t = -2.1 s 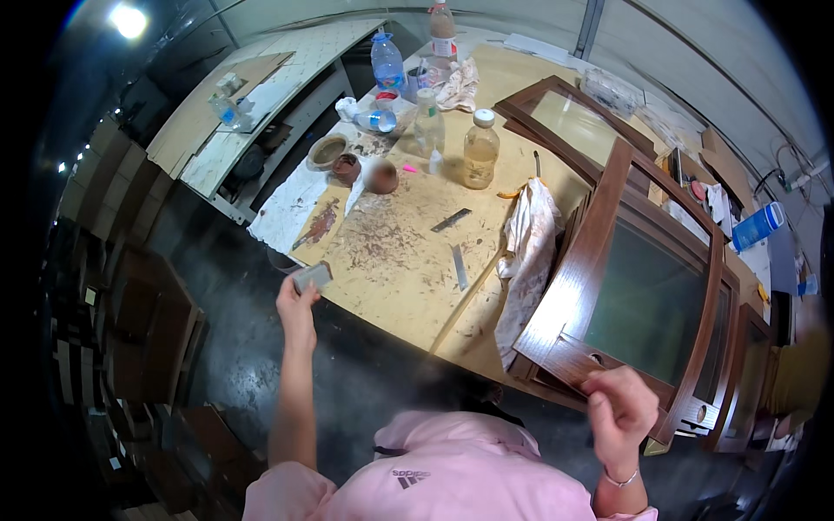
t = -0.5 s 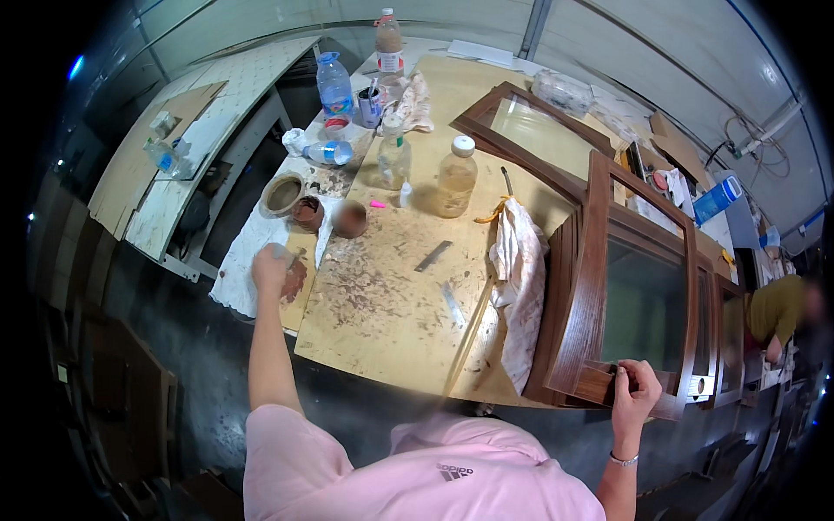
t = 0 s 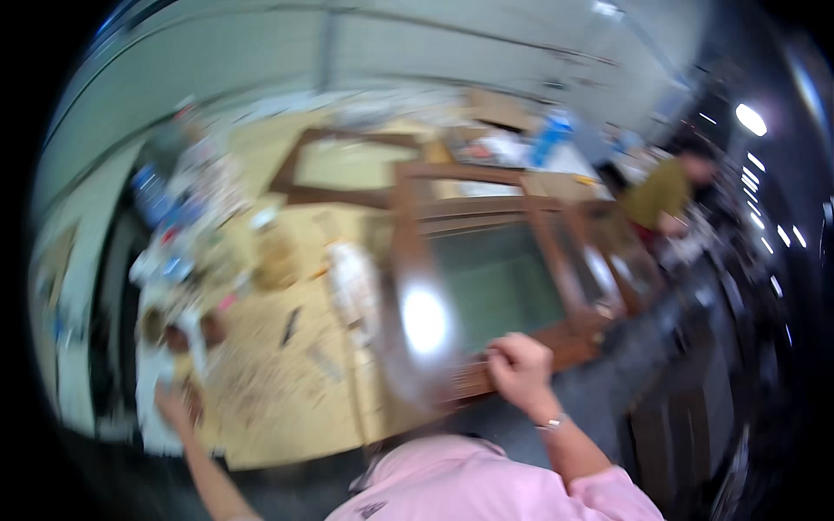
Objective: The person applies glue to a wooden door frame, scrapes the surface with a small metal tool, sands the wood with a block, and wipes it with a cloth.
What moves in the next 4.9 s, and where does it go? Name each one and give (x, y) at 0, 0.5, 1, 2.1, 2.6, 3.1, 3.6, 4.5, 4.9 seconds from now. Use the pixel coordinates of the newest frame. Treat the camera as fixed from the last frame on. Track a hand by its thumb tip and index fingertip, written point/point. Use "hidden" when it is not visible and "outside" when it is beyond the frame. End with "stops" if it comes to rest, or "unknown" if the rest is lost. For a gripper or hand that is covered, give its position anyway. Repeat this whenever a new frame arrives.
gray sanding block: (169, 388) hidden hidden hidden hidden hidden (534, 336) (358, 382) (427, 368)
open wooden door frame: (482, 267) (508, 284) (508, 286) (543, 285) (583, 286) (560, 285) (533, 283) (469, 286) (475, 287)
left hand: (169, 385)/(155, 378) (185, 339)/(166, 328) (299, 358)/(286, 332) (533, 335)/(527, 311) (524, 324)/(509, 302) (515, 327)/(505, 305) (535, 349)/(530, 325) (359, 399)/(333, 369) (429, 384)/(420, 352)
right hand: (497, 349)/(495, 348) (484, 359)/(487, 360) (476, 354)/(481, 357) (511, 385)/(518, 358) (528, 388)/(526, 376) (524, 390)/(525, 388) (584, 337)/(592, 322) (550, 293)/(564, 277) (551, 292)/(563, 279)

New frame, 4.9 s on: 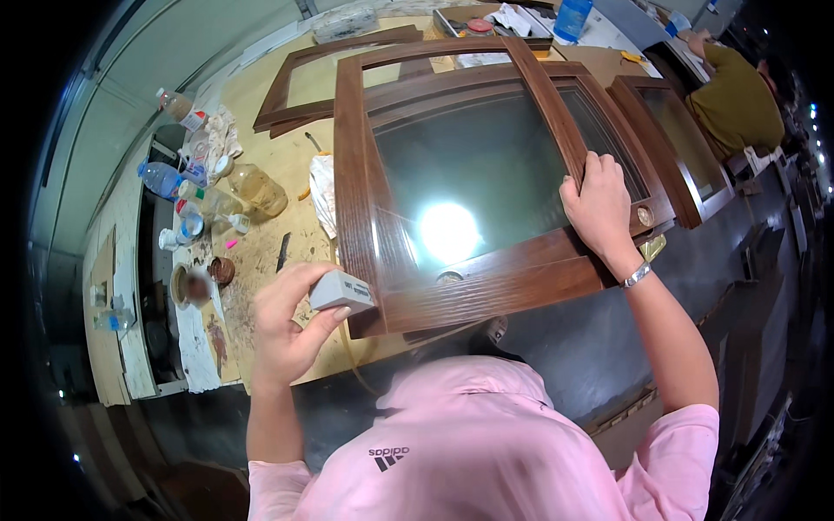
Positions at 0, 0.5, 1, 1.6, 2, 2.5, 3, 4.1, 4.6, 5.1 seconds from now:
gray sanding block: (343, 293) (385, 272) (387, 269) (388, 281) (385, 281) (345, 262) (283, 262) (334, 324) (347, 348) (332, 349)
left hand: (347, 312)/(333, 274) (372, 301)/(371, 261) (375, 305)/(369, 262) (372, 303)/(370, 266) (365, 302)/(368, 265) (328, 280)/(315, 243) (287, 266)/(275, 241) (343, 329)/(328, 295) (348, 350)/(332, 318) (344, 361)/(330, 331)

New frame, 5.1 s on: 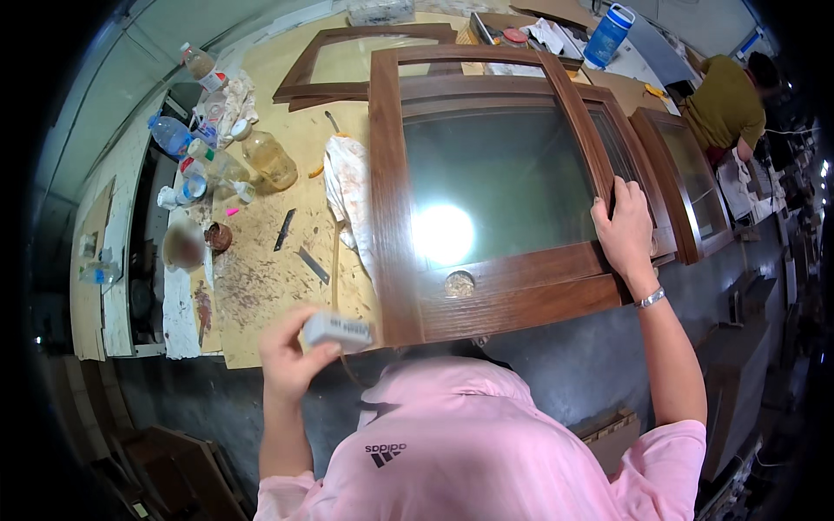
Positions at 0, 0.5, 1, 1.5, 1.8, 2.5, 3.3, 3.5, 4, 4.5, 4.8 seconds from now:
gray sanding block: (339, 332) (343, 137) (254, 265) (232, 313) stops
open wooden door frame: (493, 189) (494, 184) (501, 175) (507, 174) (510, 173) (497, 179) (495, 182) (491, 175) (495, 181) (496, 177) (494, 174)
stained white cloth: (348, 195) (348, 195) (348, 195) (348, 195) (348, 195) (357, 149) (373, 319) (320, 350) (321, 315) (383, 305) (372, 202)
left hand: (341, 347)/(331, 314) (347, 142)/(346, 126) (261, 270)/(254, 261) (235, 312)/(221, 314) (355, 224)/(336, 191) (378, 171)/(383, 156) (386, 300)/(371, 299) (317, 318)/(310, 308) (341, 325)/(333, 292) (362, 298)/(336, 272) (364, 196)/(350, 191)
right hand: (600, 200)/(617, 179) (600, 202)/(617, 180) (608, 202)/(621, 181) (610, 202)/(622, 182) (607, 203)/(622, 182) (598, 201)/(614, 178) (599, 203)/(615, 180) (597, 204)/(609, 173) (584, 223)/(587, 183) (575, 238)/(579, 192) (573, 240)/(577, 194)

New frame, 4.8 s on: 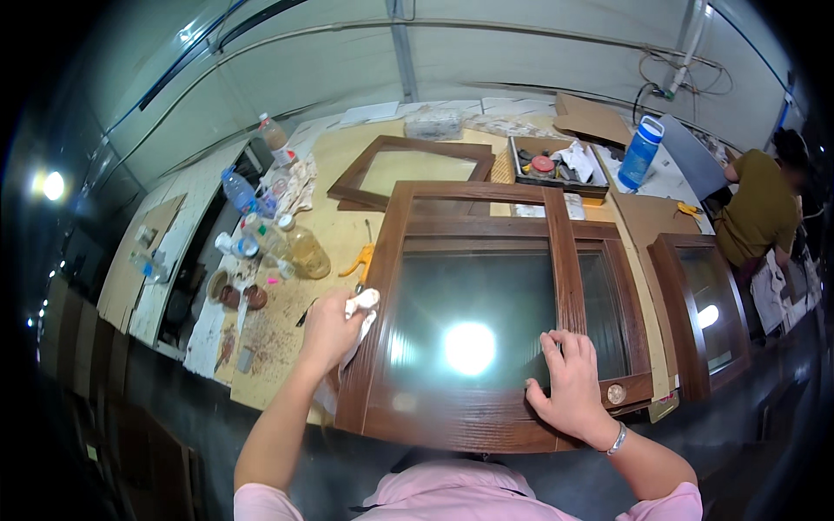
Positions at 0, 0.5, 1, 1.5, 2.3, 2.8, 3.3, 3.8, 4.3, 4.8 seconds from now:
open wooden door frame: (469, 313) (470, 308) (469, 310) (464, 317) (473, 329) (475, 317) (468, 324) (467, 319) (471, 315) (475, 316)
stained white cloth: (358, 319) (387, 209) (359, 316) (268, 426) (314, 353) (399, 394) (291, 367) (367, 386) (353, 352) (339, 360)
left hand: (363, 310)/(354, 302) (394, 185)/(386, 186) (361, 318)/(352, 312) (259, 405)/(256, 391) (301, 366)/(308, 336) (417, 424)/(453, 407) (280, 379)/(286, 353) (339, 384)/(362, 371) (339, 359)/(339, 344) (340, 372)/(337, 356)
right hand: (535, 381)/(547, 338) (535, 391)/(549, 347) (534, 383)/(547, 342) (534, 383)/(547, 339) (546, 366)/(548, 336) (560, 356)/(549, 340) (557, 361)/(551, 342) (556, 359)/(553, 340) (558, 358)/(554, 338) (564, 359)/(560, 337)

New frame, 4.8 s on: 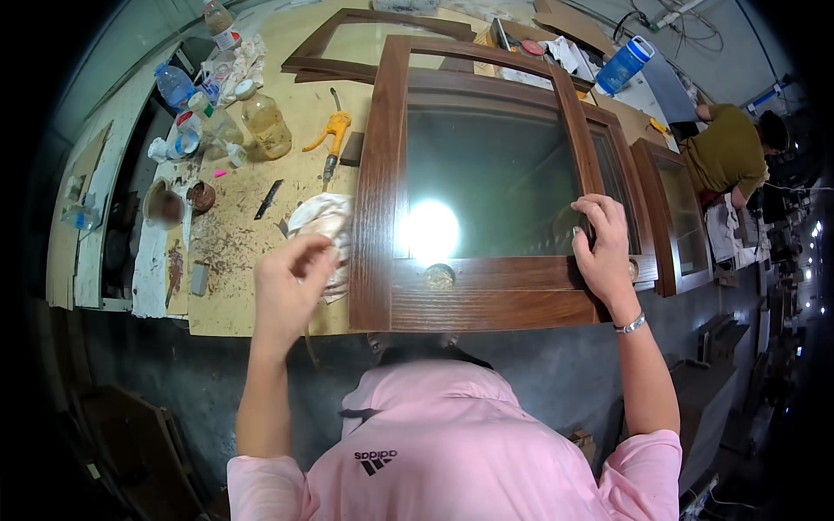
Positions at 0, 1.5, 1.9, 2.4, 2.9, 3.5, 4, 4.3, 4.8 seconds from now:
open wooden door frame: (485, 180) (485, 211) (485, 210) (486, 206) (486, 206) (489, 200) stops
stained white cloth: (322, 237) (322, 237) (322, 237) (322, 237) (320, 246) (321, 233) (285, 240) (326, 242) (326, 242)
left hand: (331, 259)/(323, 239) (475, 346)/(464, 344) (487, 327)/(471, 330) (318, 259)/(318, 261) (297, 263)/(305, 236) (297, 235)/(297, 212) (277, 256)/(269, 234) (281, 225)/(278, 217) (273, 238)/(264, 222)
right hand: (583, 230)/(580, 207) (604, 190)/(591, 175) (607, 191)/(594, 175) (609, 193)/(594, 174) (608, 193)/(594, 174) (608, 192)/(595, 173) (613, 198)/(597, 176) stops

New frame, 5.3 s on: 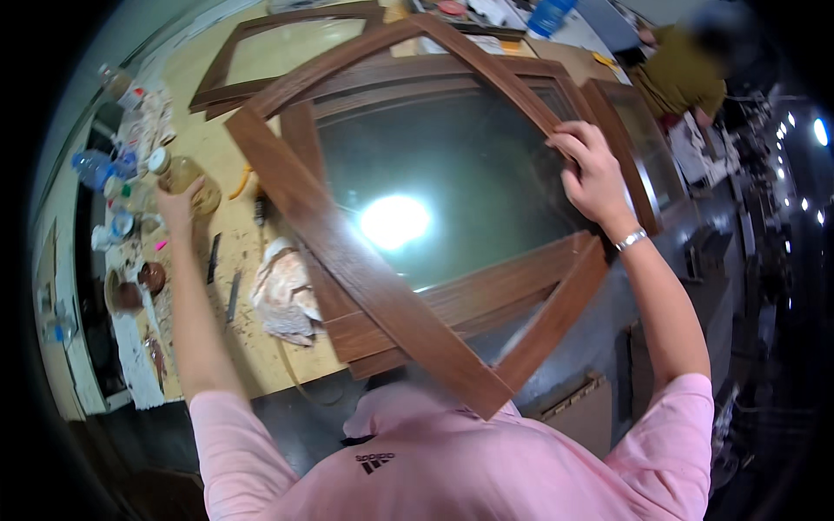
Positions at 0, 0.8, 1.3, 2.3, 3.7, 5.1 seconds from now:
white-capped bottle of yellow liquid: (186, 182) (393, 272) (425, 268) (172, 224) stops
small silver scraper blade: (233, 297) (233, 297) (233, 297) (233, 297) (237, 273) hidden
left hand: (197, 178)/(168, 171) (351, 267)/(411, 225) (407, 286)/(466, 265) (199, 240)/(162, 192) (234, 292)/(227, 282) (451, 328)/(480, 325)

